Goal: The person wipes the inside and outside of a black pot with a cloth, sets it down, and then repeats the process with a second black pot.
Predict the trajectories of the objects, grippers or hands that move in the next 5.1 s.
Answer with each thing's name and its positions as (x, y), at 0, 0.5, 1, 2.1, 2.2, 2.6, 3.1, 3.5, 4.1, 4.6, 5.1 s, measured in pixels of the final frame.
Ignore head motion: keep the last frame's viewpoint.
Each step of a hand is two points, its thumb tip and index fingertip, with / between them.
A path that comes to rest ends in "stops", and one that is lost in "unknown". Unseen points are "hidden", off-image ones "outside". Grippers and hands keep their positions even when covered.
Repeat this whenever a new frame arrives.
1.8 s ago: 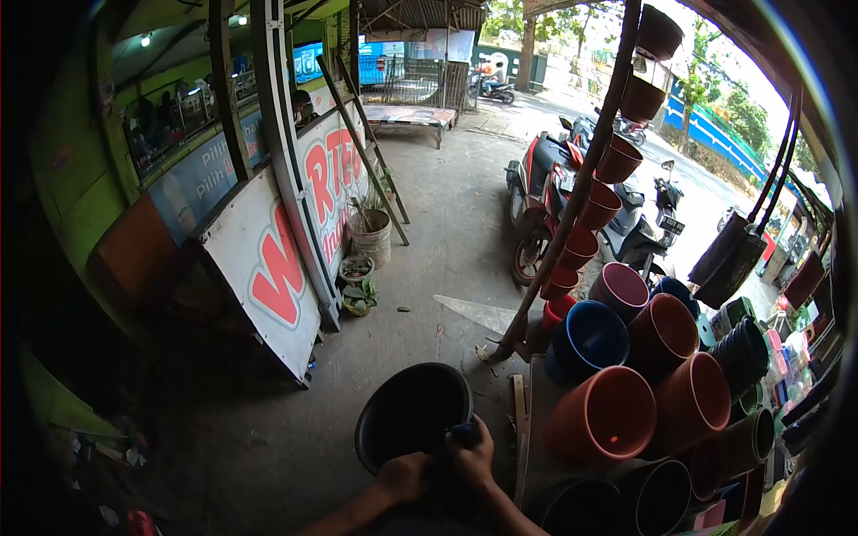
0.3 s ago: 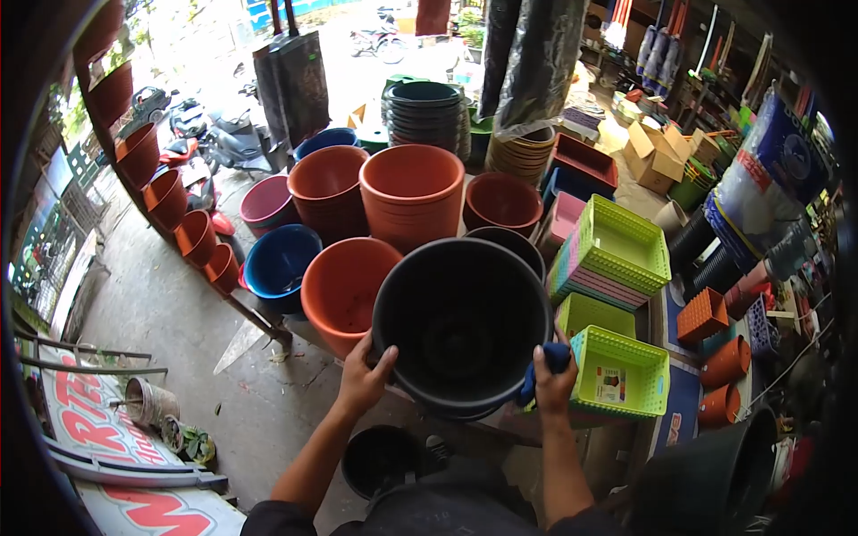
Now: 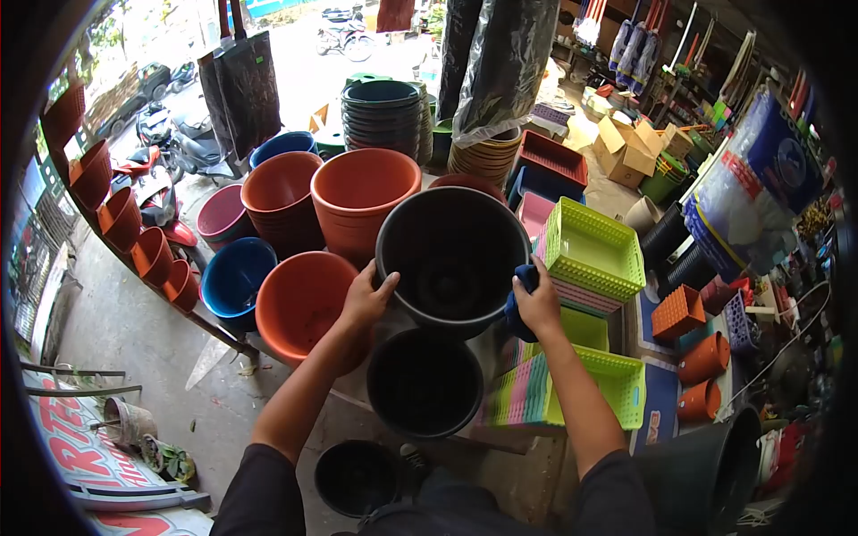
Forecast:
black plastic pot: (453, 261) (459, 280) (452, 281) stops
black plastic pot: (358, 477) (358, 477) (358, 477) (361, 479) (360, 478) (361, 478) (362, 478) (338, 488) (257, 501) (272, 475) (266, 473)
blue cloth: (521, 299) (498, 331) (359, 426) (406, 466) (402, 465) (400, 459) (404, 462) (374, 470) (258, 459) hidden hidden
left hand: (397, 275)/(395, 264) (423, 303)/(405, 281) (343, 429)/(341, 428) (356, 513)/(346, 518) (356, 513)/(347, 519) (358, 512)/(350, 518) (356, 515)/(345, 521) (330, 526)/(319, 520) outside outside/(240, 532) outside/(237, 535)
right hand: (516, 280)/(536, 254) (499, 312)/(506, 303) (346, 432)/(351, 424) (388, 462)/(394, 441) (386, 462)/(396, 442) (385, 460)/(392, 438) (389, 460)/(394, 436) (362, 473)/(366, 455) (267, 474)/(271, 468) (268, 512)/(252, 503) (272, 484)/(266, 474)

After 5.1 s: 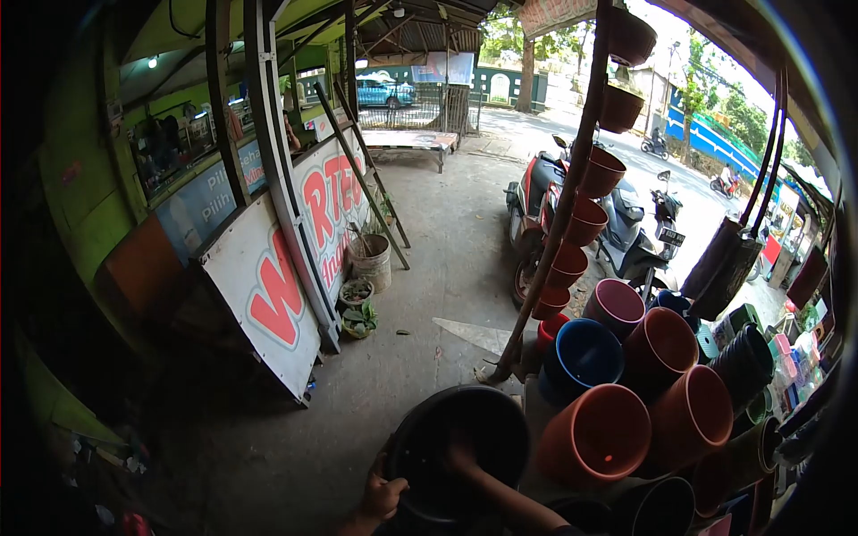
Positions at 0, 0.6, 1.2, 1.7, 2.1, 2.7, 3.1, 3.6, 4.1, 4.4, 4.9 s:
black plastic pot: (459, 453) (442, 453) (455, 458) (440, 447) (474, 470) (463, 455) (450, 469) (428, 475) (391, 465) (371, 467) (379, 454)
blue cloth: hidden hidden (444, 431) (432, 440) (423, 446) (409, 456) (494, 438) (387, 428) (442, 418) (370, 422) (439, 408)
left hand: (404, 485)/(399, 445) (387, 468)/(388, 435) (406, 468)/(403, 445) (390, 458)/(392, 430) (413, 471)/(423, 445) (408, 446)/(413, 437) (411, 466)/(416, 436) (380, 455)/(394, 432) (343, 465)/(350, 430) (348, 439)/(356, 416) (338, 440)/(338, 426)
right hand: (438, 455)/(444, 446) (450, 446)/(449, 434) (450, 417)/(427, 421) (452, 498)/(452, 493) (474, 452)/(452, 439) (396, 471)/(391, 472) (486, 461)/(505, 441) (394, 464)/(369, 430) (452, 421)/(451, 406) (398, 428)/(392, 415) (443, 417)/(447, 404)

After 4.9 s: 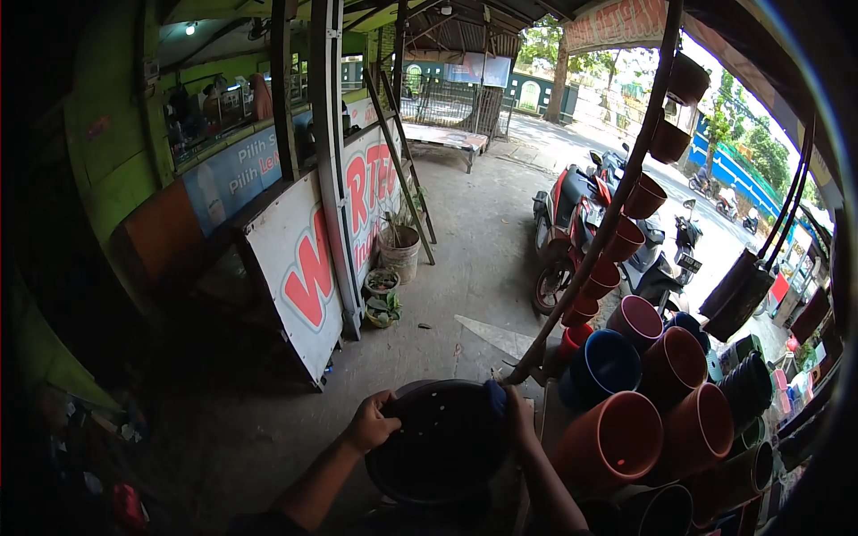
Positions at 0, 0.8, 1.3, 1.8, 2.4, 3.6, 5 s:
black plastic pot: (437, 441) (447, 427) (429, 424) (478, 421) (478, 440) (494, 436) (482, 438)
blue cloth: (495, 398) (506, 436) (485, 440) (458, 439) (527, 391) (558, 399) (538, 432)
left hand: (401, 426)/(403, 411) (414, 482)/(422, 466) (433, 474)/(437, 468) (433, 427)/(434, 426) (408, 427)/(424, 425) (435, 421)/(442, 414) (427, 427)/(441, 425)
right hand: (497, 408)/(503, 395) (489, 448)/(497, 440) (472, 443)/(482, 436) (447, 470)/(443, 440) (526, 403)/(512, 405) (553, 412)/(539, 414) (512, 457)/(526, 426)

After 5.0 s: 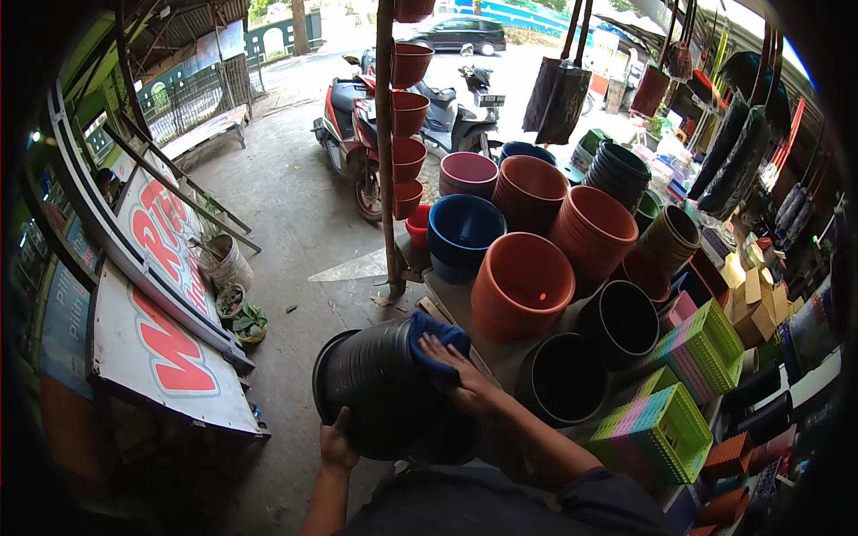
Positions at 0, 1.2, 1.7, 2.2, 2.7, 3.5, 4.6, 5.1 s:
black plastic pot: (389, 389) (500, 386) (648, 304) (637, 316) (628, 321) (615, 317) stops
black plastic pot: hidden hidden (437, 433) (437, 433) (437, 433) (437, 433) (437, 435) (422, 424)
blue cloth: (436, 342) (539, 430) (672, 373) (651, 370) (644, 375) (520, 398) (472, 445) (469, 437)
left hand: (344, 410)/(355, 396) (482, 441)/(481, 417) (617, 318)/(595, 285) (616, 311)/(608, 287) (603, 318)/(597, 295) (460, 425)/(457, 419) (406, 449)/(392, 444) (377, 438)/(365, 424)
right hand: (433, 381)/(421, 344) (538, 411)/(555, 395) (676, 349)/(696, 337) (649, 348)/(672, 338) (639, 353)/(661, 339) (514, 407)/(510, 380) (474, 435)/(486, 427) (473, 421)/(472, 417)

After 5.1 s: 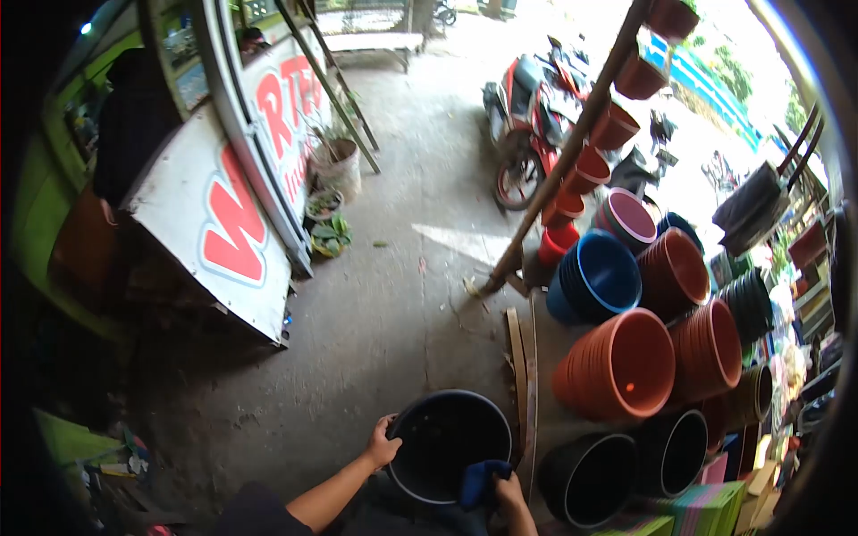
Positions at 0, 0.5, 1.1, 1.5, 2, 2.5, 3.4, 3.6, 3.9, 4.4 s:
black plastic pot: (449, 446) (444, 435) (474, 440) (456, 455) (419, 443) (418, 447) (368, 433) (378, 424) (353, 394) (396, 432)
blue cloth: (481, 482) (509, 422) hidden hidden hidden (435, 418) (397, 359) (311, 415) (342, 475) (426, 475)
left hand: (398, 438)/(395, 417) (392, 468)/(379, 432) (421, 512)/(412, 485) (390, 509)/(379, 473) (353, 493)/(335, 442) (354, 474)/(346, 434) (313, 465)/(300, 415) (309, 445)/(308, 410) (301, 448)/(281, 416) (401, 494)/(385, 472)
right hand: (496, 471)/(497, 465) (511, 435)/(500, 429) (408, 454)/(404, 419) (444, 423)/(427, 416) (396, 427)/(383, 419) (447, 400)/(404, 391) (393, 405)/(397, 357) (318, 464)/(306, 409) (370, 511)/(346, 470) (461, 474)/(441, 464)

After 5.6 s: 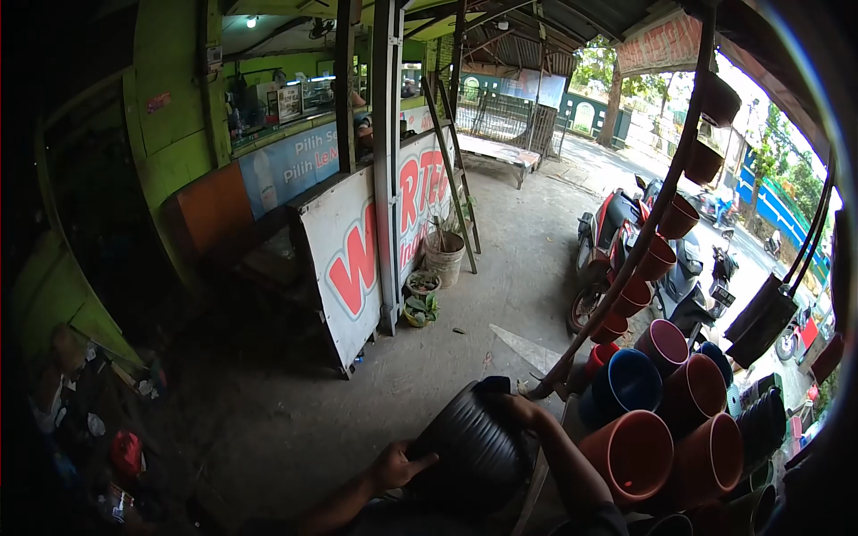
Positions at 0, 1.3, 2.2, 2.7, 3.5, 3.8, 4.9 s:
black plastic pot: (469, 448) (460, 430) (454, 411) (443, 412) (454, 420) (462, 408) (535, 486)
blue cloth: (495, 389) (526, 389) (539, 435) (476, 394) (524, 432) (514, 424) (527, 522)
left hand: (436, 459)/(440, 448) (398, 430)/(409, 414) (393, 396)/(409, 399) (418, 399)/(426, 400) (422, 403)/(432, 406) (431, 390)/(442, 395) (480, 516)/(497, 512)
right hand: (489, 409)/(482, 406) (529, 398)/(513, 404) (524, 436)/(516, 424) (459, 434)/(462, 395) (510, 436)/(536, 428) (494, 434)/(509, 422) (540, 514)/(558, 512)

